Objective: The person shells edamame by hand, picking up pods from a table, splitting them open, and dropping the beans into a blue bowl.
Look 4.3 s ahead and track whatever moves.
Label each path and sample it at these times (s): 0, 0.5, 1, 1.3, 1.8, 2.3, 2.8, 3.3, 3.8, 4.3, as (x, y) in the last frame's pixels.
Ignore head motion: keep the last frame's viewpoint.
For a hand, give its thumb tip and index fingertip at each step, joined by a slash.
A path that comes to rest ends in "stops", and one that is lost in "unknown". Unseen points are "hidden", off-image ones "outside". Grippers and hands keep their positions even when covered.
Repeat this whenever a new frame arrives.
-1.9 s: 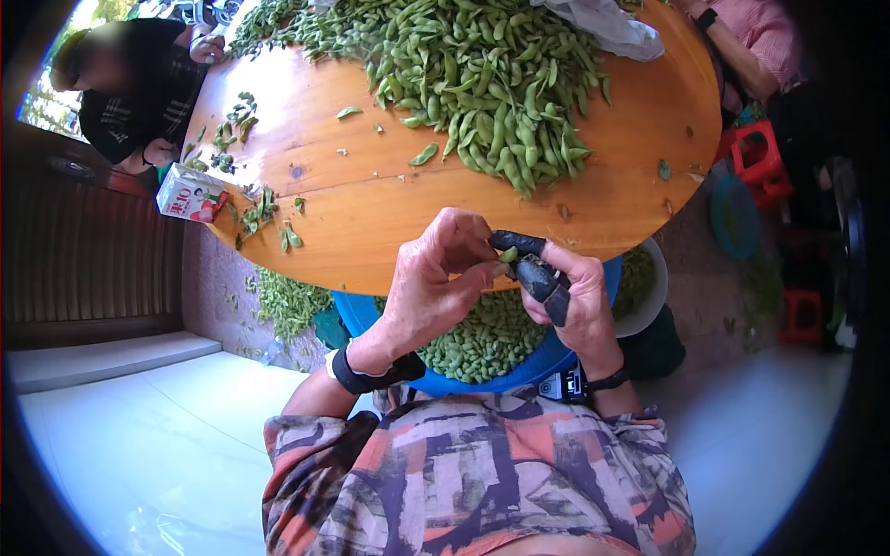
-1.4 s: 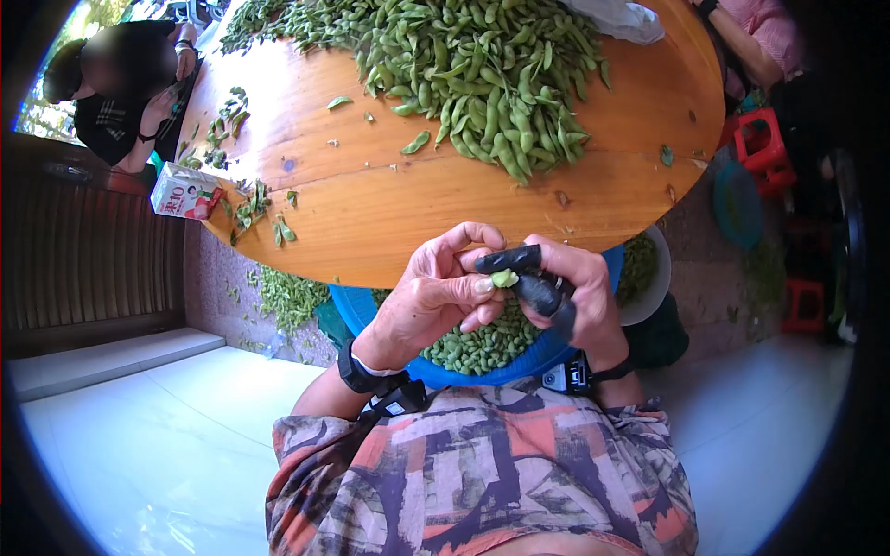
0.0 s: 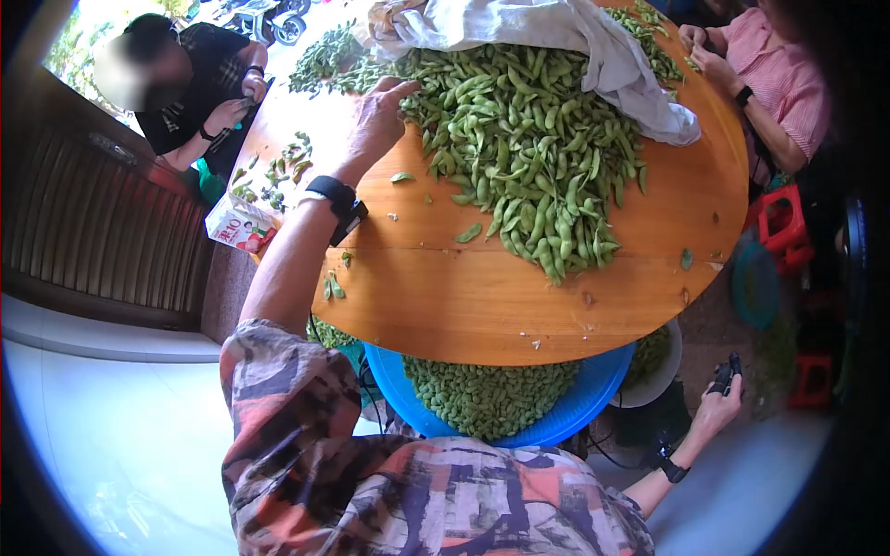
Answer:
green edamame pod: hidden hidden (458, 191) (487, 242) (528, 305) (530, 340) (528, 340) (517, 339) (495, 325) (504, 347)
left hand: (403, 107)/(416, 88) (428, 111)/(426, 99) (450, 192)/(441, 182) (481, 252)/(490, 234) (513, 315)/(511, 311) (512, 344)/(511, 341) (527, 345)/(521, 337) (526, 350)/(516, 331) (490, 332)/(500, 320) (500, 352)/(502, 351)
right hand: (726, 374)/(733, 360) (708, 356)/(713, 337) (690, 351)/(689, 329) (590, 328)/(580, 294) (547, 329)/(525, 304) (562, 338)/(532, 334) (550, 359)/(541, 338) (540, 367)/(531, 343) (511, 357)/(510, 340) (512, 344)/(509, 310)

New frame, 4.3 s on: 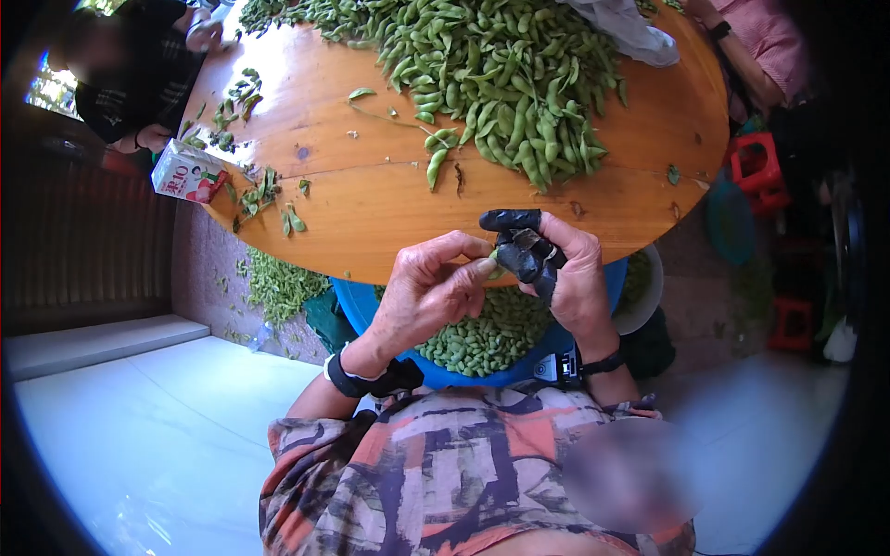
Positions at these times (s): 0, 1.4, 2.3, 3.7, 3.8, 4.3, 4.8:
green edamame pod: (435, 168) (435, 168) (435, 168) (500, 258) (502, 254) (510, 259) (510, 275)
left hand: (491, 267)/(492, 267) (498, 277)/(508, 282) (496, 265)/(511, 261) (493, 266)/(498, 261) (496, 262)/(495, 259) (499, 259)/(506, 260) (496, 265)/(507, 272)
right hand: (506, 255)/(497, 217) (528, 264)/(505, 233) (519, 279)/(516, 246) (533, 280)/(513, 245) (533, 279)/(514, 243) (550, 281)/(523, 257) (552, 271)/(519, 266)

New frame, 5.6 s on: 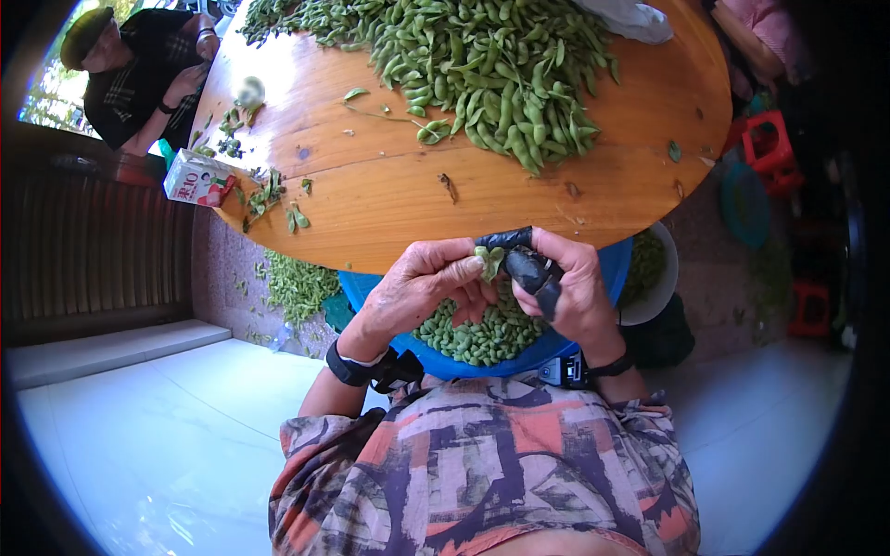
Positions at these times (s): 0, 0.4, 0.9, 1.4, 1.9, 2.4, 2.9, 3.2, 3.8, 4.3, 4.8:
green edamame pod: (489, 261) (478, 238) (481, 238) (705, 264) hidden hidden hidden hidden hidden hidden hidden
green edamame pod: (424, 132) (424, 132) (424, 132) (424, 132) (424, 132) (424, 132) (424, 132) (424, 132) (424, 132) (439, 163) (537, 250)
thin plant stem: (384, 115) (384, 115) (384, 115) (384, 115) (390, 113) (348, 133) (310, 153) (290, 165) stops
left hand: (480, 258)/(494, 279) (473, 243)/(495, 240) (471, 243)/(490, 219) (457, 229)/(462, 184) (378, 150)/(389, 112) (321, 113)/(322, 98) (328, 170)/(338, 152) (434, 161)/(440, 140) (293, 190)/(297, 168) (432, 175)/(441, 165) (514, 253)/(514, 261)
right hand: (522, 300)/(504, 274) (508, 279)/(507, 248) (504, 258)/(499, 228) (711, 273)/(712, 265) (682, 288)/(682, 268) (675, 285)/(674, 271) (674, 289)/(673, 272) (675, 293)/(674, 275) (668, 290)/(668, 274) (712, 274)/(711, 264) (546, 276)/(523, 239)

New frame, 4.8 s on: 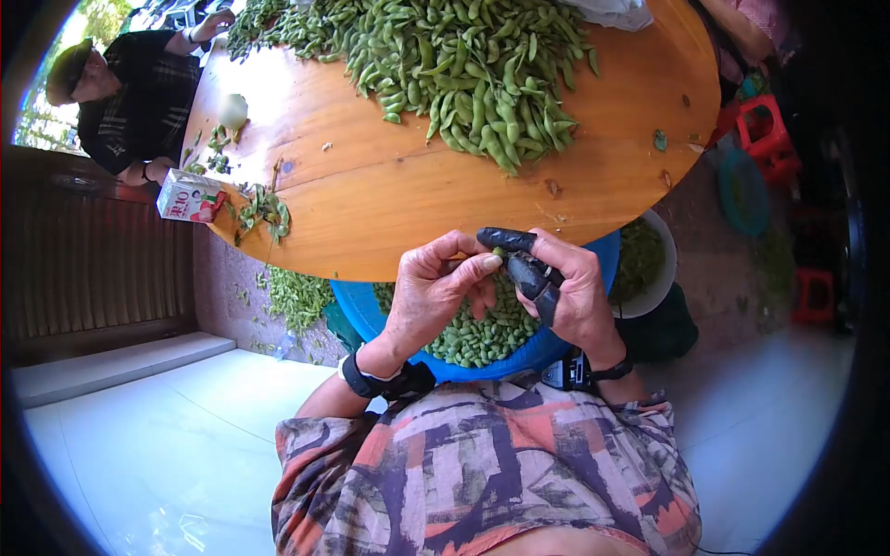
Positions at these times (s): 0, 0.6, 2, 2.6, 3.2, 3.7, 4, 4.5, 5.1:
green edamame pod: (498, 254) (500, 252) (492, 256) (472, 295) (471, 278) (481, 297) (467, 306) (497, 321) hidden
left hand: (491, 255)/(492, 263) (491, 257)/(493, 246) (493, 259)/(484, 236) (505, 299)/(495, 297) (480, 267)/(501, 273) (491, 277)/(515, 267) (485, 286)/(507, 271) (502, 310)/(527, 286) (464, 157)/(484, 142)
right hand: (525, 277)/(499, 240) (522, 275)/(506, 250) (527, 261)/(516, 227) (512, 289)/(499, 255) (517, 293)/(499, 261) (526, 295)/(510, 249) (517, 285)/(510, 257) (533, 298)/(524, 265) (676, 253)/(675, 229)

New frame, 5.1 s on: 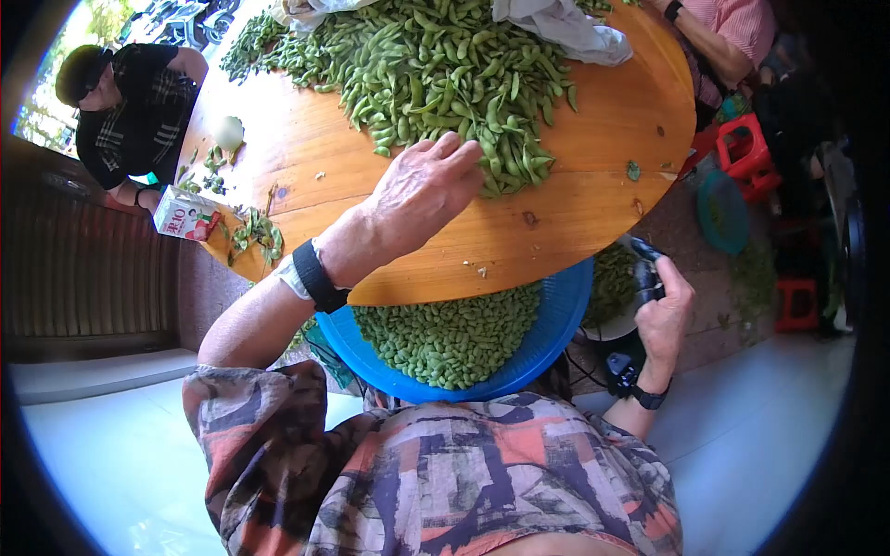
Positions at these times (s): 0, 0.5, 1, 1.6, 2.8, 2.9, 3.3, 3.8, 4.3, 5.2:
green edamame pod: hidden (468, 248) (469, 254) (482, 278) (464, 274) (468, 272) (469, 275) (475, 285) (471, 286) hidden
green edamame pod: hidden (439, 191) (439, 191) (439, 191) (439, 191) (439, 191) (439, 191) (439, 191) (439, 191) (468, 227)
left hand: (449, 191)/(468, 177) (456, 262)/(460, 260) (454, 273)/(448, 264) (471, 285)/(467, 266) (465, 283)/(488, 260) (468, 283)/(490, 255) (472, 278)/(498, 264) (471, 282)/(486, 276) (466, 303)/(486, 298) (452, 237)/(456, 225)
right hand: (648, 276)/(646, 253) (488, 268)/(464, 250) (489, 275)/(469, 270) (497, 302)/(487, 283) (486, 322)/(481, 286) (477, 299)/(487, 284) (496, 303)/(495, 277) (496, 298)/(491, 283) (480, 304)/(476, 283) (559, 272)/(539, 246)

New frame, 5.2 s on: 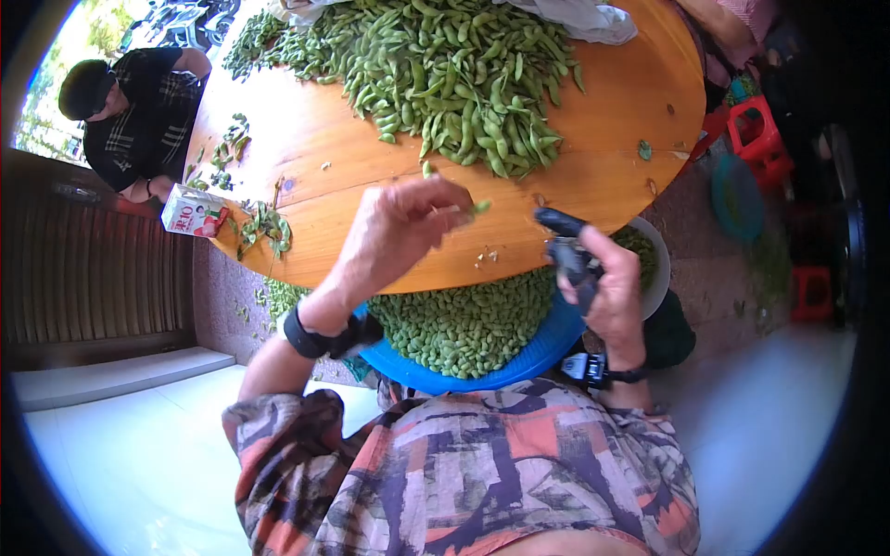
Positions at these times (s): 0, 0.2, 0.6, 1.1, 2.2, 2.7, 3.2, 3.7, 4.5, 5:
green edamame pod: (476, 210) (487, 246) (500, 273) (492, 267) (502, 251) hidden hidden hidden hidden hidden
green edamame pod: (427, 170) (427, 170) (427, 170) (427, 170) (427, 170) (427, 170) (446, 215) (484, 253) (489, 260) (471, 259)
left hand: (460, 220)/(463, 208) (478, 260)/(476, 259) (473, 276)/(484, 275) (493, 276)/(494, 258) (487, 257)/(508, 253) (438, 220)/(437, 204) (451, 222)/(451, 219) (476, 254)/(480, 258) (484, 263)/(481, 269) (467, 254)/(487, 261)
right hand: (571, 254)/(550, 227) (511, 267)/(485, 240) (528, 266)/(496, 267) (515, 298)/(503, 278) (530, 263)/(508, 250) (678, 283)/(672, 255) (542, 247)/(524, 216) (504, 267)/(481, 246) (503, 276)/(487, 256) (493, 276)/(481, 256)

